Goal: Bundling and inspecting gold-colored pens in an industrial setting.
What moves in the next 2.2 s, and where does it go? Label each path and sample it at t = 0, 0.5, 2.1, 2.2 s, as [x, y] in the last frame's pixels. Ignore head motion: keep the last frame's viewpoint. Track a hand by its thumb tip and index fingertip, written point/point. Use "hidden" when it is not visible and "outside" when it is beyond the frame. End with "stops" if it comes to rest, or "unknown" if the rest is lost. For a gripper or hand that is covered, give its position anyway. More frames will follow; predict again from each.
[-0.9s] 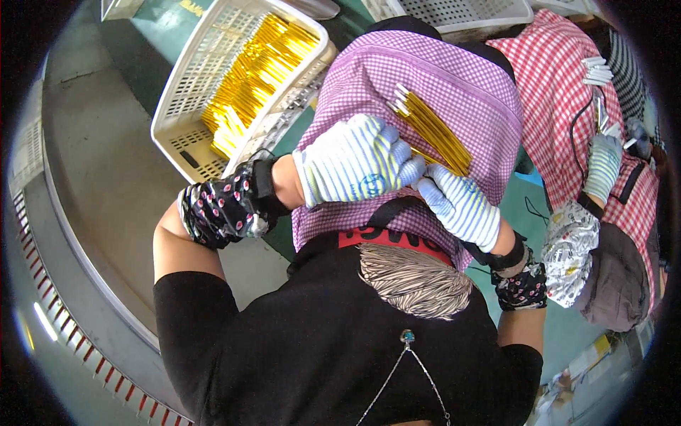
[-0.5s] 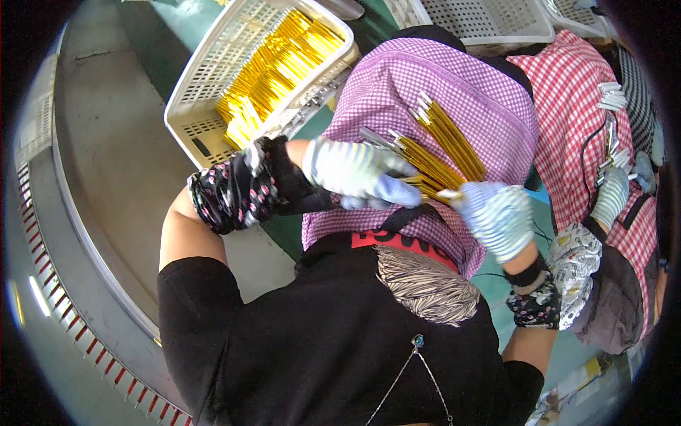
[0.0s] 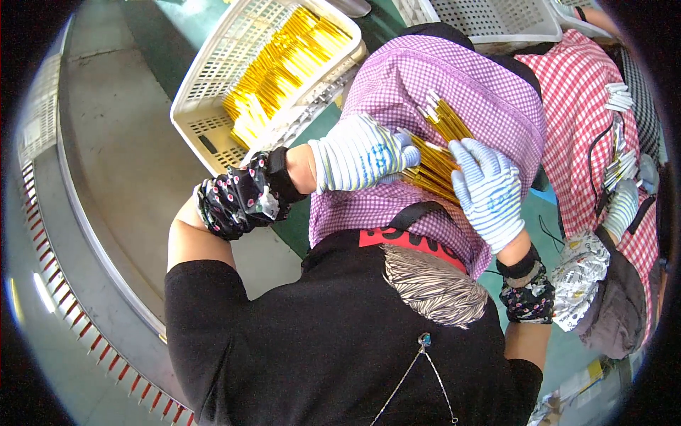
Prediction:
handful of gold pen caps: hidden [394, 151] [380, 126] [388, 124]
left hand: [394, 167]/[406, 156] [398, 163]/[401, 144] [393, 159]/[393, 140] [402, 154]/[400, 138]
right hand: [455, 173]/[455, 147] [431, 188]/[432, 184] [445, 186]/[451, 175] [443, 182]/[449, 169]

